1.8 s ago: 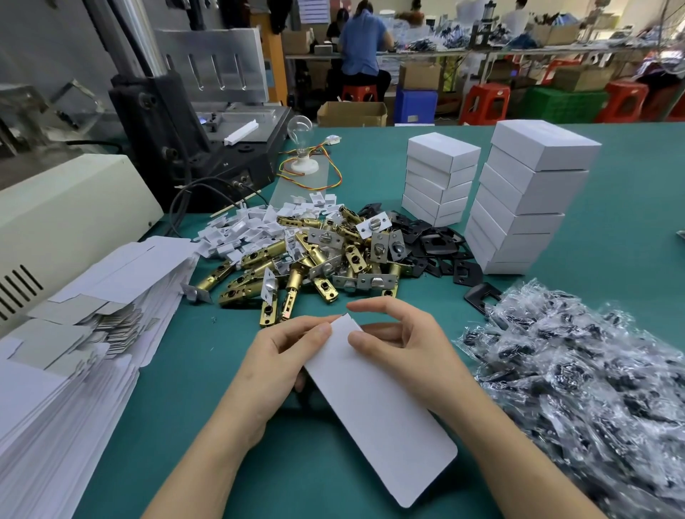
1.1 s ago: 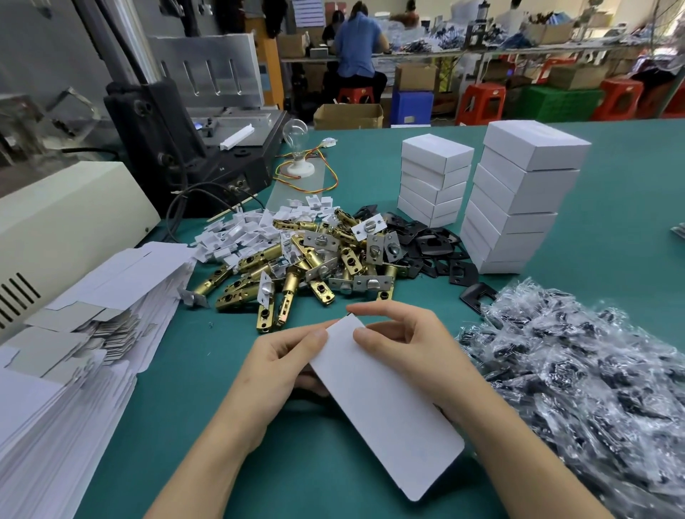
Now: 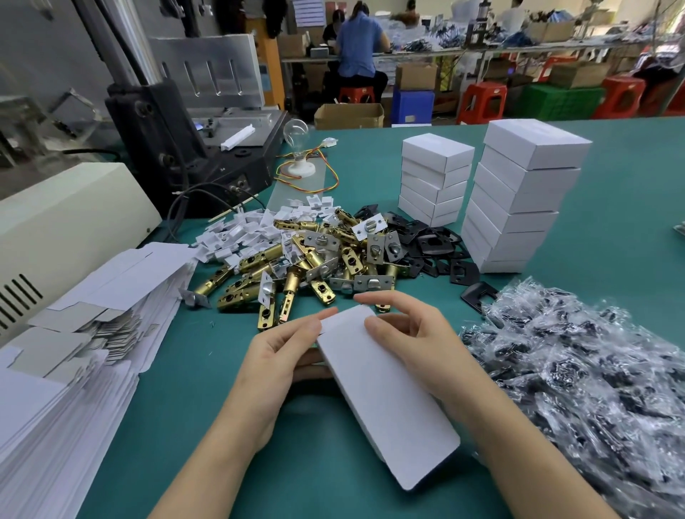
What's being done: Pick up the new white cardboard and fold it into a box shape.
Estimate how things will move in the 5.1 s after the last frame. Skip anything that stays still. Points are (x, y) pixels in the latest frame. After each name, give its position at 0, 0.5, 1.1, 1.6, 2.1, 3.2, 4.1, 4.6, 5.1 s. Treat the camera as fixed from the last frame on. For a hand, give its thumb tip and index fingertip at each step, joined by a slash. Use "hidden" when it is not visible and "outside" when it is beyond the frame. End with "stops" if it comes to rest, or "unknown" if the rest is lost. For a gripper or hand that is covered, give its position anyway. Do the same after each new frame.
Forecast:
white cardboard box: (385, 396) (393, 404) (395, 405) (392, 411) (386, 426) (357, 351) (357, 350) (359, 351) (363, 358)
left hand: (318, 322)/(338, 310) (322, 337)/(340, 328) (325, 334)/(338, 323) (333, 337)/(344, 306) (328, 334)/(343, 325) (310, 327)/(320, 299) (318, 325)/(336, 295) (313, 316)/(335, 313) (327, 339)/(336, 332)
right hand: (366, 317)/(356, 295) (364, 323)/(350, 303) (363, 329)/(346, 314) (329, 359)/(333, 330) (319, 385)/(325, 312) (321, 374)/(332, 308) (326, 362)/(326, 307) (332, 354)/(329, 325) (331, 367)/(332, 338)

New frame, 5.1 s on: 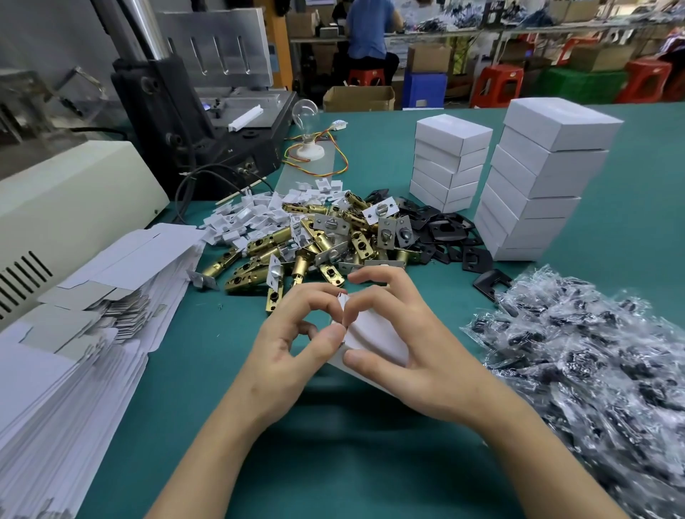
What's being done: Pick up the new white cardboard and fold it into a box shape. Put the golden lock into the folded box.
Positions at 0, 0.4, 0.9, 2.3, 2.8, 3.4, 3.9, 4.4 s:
white cardboard box: (375, 342) (382, 337) (334, 291) (375, 323) stops
golden door latch: (379, 213) (379, 213) (379, 213) (377, 210) (379, 188) (449, 234) (370, 230) (375, 276)
left hand: (338, 322)/(347, 315) (344, 316)/(364, 288) (290, 306)/(305, 283) (368, 357)/(370, 328) (367, 354)/(370, 323) (367, 353)/(369, 321) stops
right hand: (342, 351)/(343, 322) (342, 334)/(359, 274) (384, 310)/(413, 226) (367, 213)/(382, 192) (375, 185)/(397, 191) (419, 210)/(415, 218) (334, 241)/(329, 239) (356, 297)/(360, 272)

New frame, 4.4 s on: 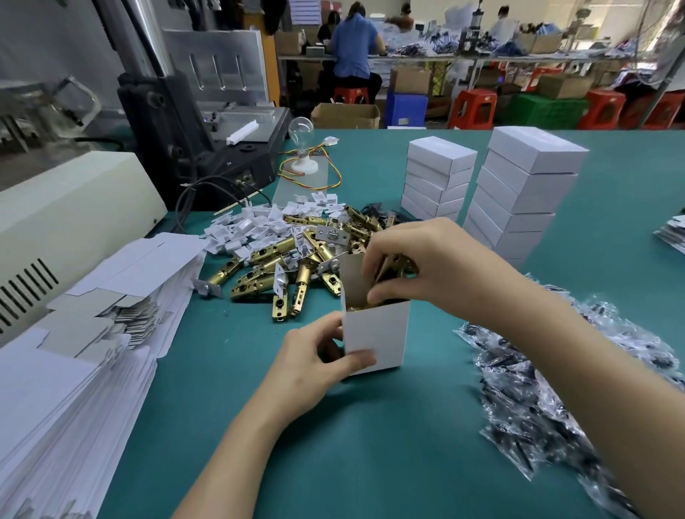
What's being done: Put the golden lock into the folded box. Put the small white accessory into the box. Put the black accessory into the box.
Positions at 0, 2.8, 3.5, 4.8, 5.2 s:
small white plastic clip: hidden (307, 211) (379, 287) hidden hidden
right hand: (367, 300)/(370, 278) (296, 197)/(299, 193) (377, 267)/(380, 262) (472, 285)/(476, 282) (488, 273)/(464, 271)

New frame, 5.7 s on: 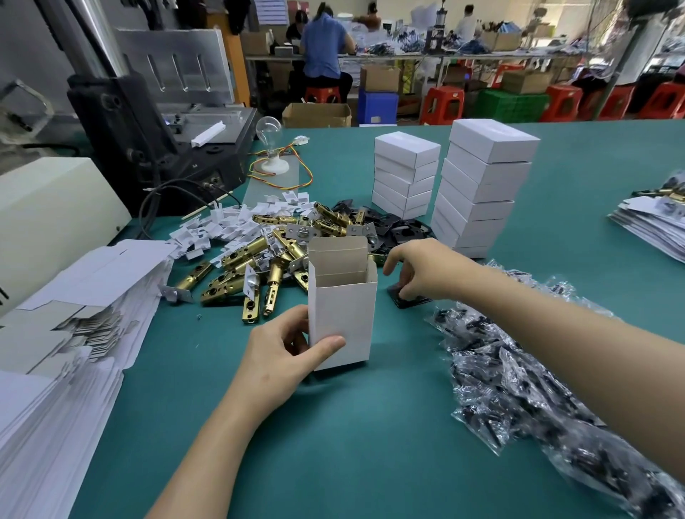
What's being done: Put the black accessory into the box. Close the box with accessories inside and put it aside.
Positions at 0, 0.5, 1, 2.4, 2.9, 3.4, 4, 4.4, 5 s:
black strike plate: (407, 294) (404, 293) (394, 271) (331, 263) hidden hidden hidden hidden hidden
black strike plate: (408, 299) (405, 299) (395, 280) (392, 285) (392, 285) (392, 285) (392, 285) hidden hidden
small clear bag of screws: hidden hidden hidden hidden hidden hidden (390, 227) (319, 278) hidden
left hand: (340, 336)/(335, 306) (339, 335)/(334, 308) (339, 334)/(334, 306) (336, 333)/(331, 312) (336, 335)/(333, 311) (336, 339)/(335, 311) (335, 337)/(334, 311) (336, 338)/(330, 308) (321, 313)/(294, 258)
right hand: (404, 290)/(388, 274) (407, 284)/(406, 280) (395, 269)/(393, 252) (334, 256)/(329, 252) (335, 276)/(330, 287) (416, 290)/(424, 280) (389, 207)/(396, 197) (328, 269)/(316, 266) (324, 273)/(301, 253)

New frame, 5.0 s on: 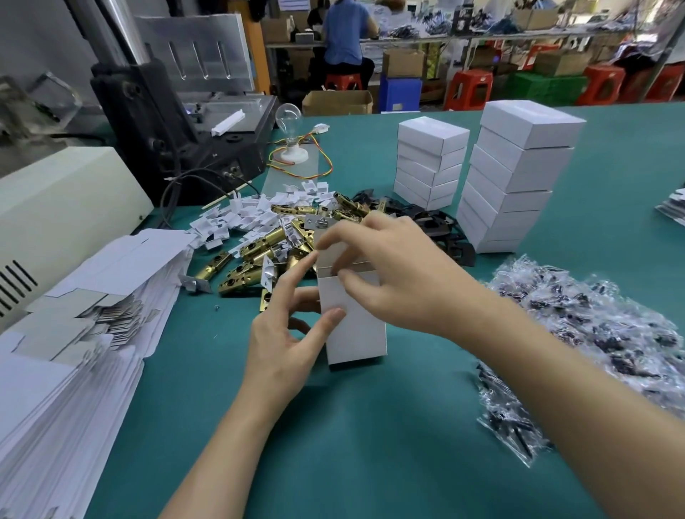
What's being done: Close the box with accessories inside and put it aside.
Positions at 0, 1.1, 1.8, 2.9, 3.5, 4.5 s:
white cardboard box: (353, 316) (368, 316) (369, 320) (365, 322) (366, 322) (356, 309)
left hand: (339, 309)/(313, 250) (328, 295)/(323, 257) (336, 296)/(340, 287) (332, 297)/(347, 288) (336, 299)/(345, 284) (337, 306)/(331, 268)
right hand: (343, 267)/(320, 245) (386, 291)/(371, 262) (369, 295)/(359, 282) (374, 291)/(360, 285) (369, 296)/(363, 276) (358, 303)/(366, 257)

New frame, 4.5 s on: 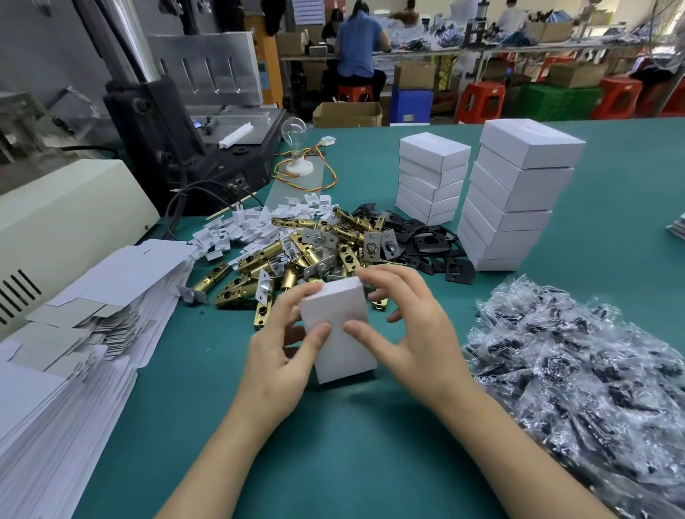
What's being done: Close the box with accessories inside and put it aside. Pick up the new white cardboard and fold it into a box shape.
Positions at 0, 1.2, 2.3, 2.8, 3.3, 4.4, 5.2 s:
white cardboard box: (338, 332) (420, 134) (433, 136) stops
white cardboard box blank: (122, 274) (122, 274) (94, 284) (93, 285) (191, 172) (315, 318) (320, 346)
left hand: (325, 325)/(320, 287) (342, 328)/(346, 302) unknown
right hand: (347, 322)/(357, 276) (422, 146)/(437, 133) (158, 280)/(120, 277) (171, 282)/(149, 286) (245, 177)/(248, 171) (323, 298)/(326, 258) (310, 313)/(348, 301)

